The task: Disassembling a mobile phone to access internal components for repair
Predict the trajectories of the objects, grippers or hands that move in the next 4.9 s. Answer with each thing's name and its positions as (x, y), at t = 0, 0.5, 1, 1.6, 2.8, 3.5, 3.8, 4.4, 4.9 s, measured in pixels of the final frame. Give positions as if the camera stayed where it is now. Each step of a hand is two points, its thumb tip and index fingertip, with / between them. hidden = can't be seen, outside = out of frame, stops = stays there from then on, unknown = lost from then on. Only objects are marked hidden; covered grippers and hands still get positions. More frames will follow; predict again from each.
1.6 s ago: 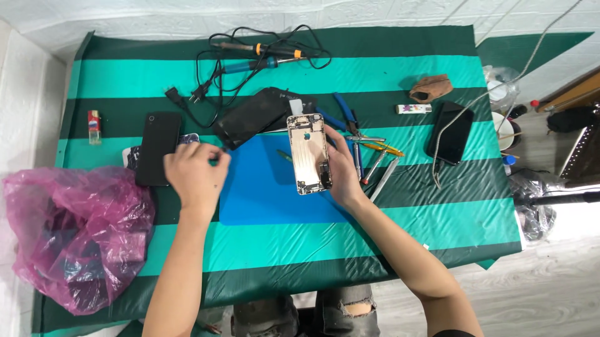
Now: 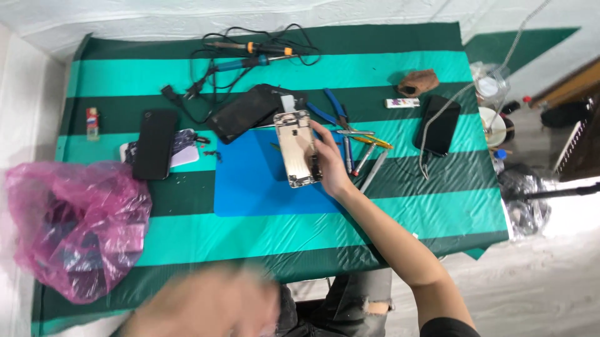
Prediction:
gold phone rear housing: (297, 149) (294, 148) (299, 144) (296, 135) (289, 132) (232, 122) (237, 122) (253, 127) (246, 114)
right hand: (317, 141)/(311, 121) (315, 143)/(308, 122) (321, 139)/(312, 116) (336, 146)/(318, 112) (303, 155)/(295, 123) (360, 119)/(362, 111) (318, 134)/(314, 136) (305, 162)/(294, 161) (308, 155)/(303, 153)

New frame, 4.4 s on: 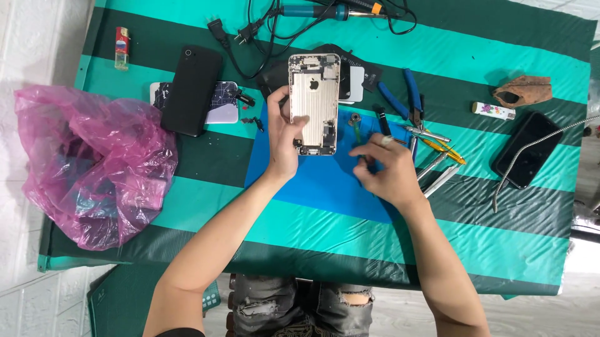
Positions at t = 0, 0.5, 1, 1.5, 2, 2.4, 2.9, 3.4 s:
gold phone rear housing: (314, 104) (305, 82) (327, 93) (322, 85) (309, 91) (321, 97) stops
black precision screwdriver: (384, 125) (384, 125) (390, 133) (429, 122) (387, 128) (385, 147) stops
left hand: (304, 118)/(294, 88) (315, 114)/(287, 75) (338, 132)/(313, 85) (329, 129)/(314, 84) (333, 129)/(317, 89) (343, 130)/(338, 120) (340, 127)/(339, 120) (327, 134)/(331, 118)
right hand: (361, 158)/(350, 155) (370, 154)/(365, 150) (384, 138)/(387, 126) (423, 128)/(452, 109) (390, 139)/(397, 131) (370, 142)/(368, 134) (369, 141)/(375, 131) (365, 144)/(370, 138)

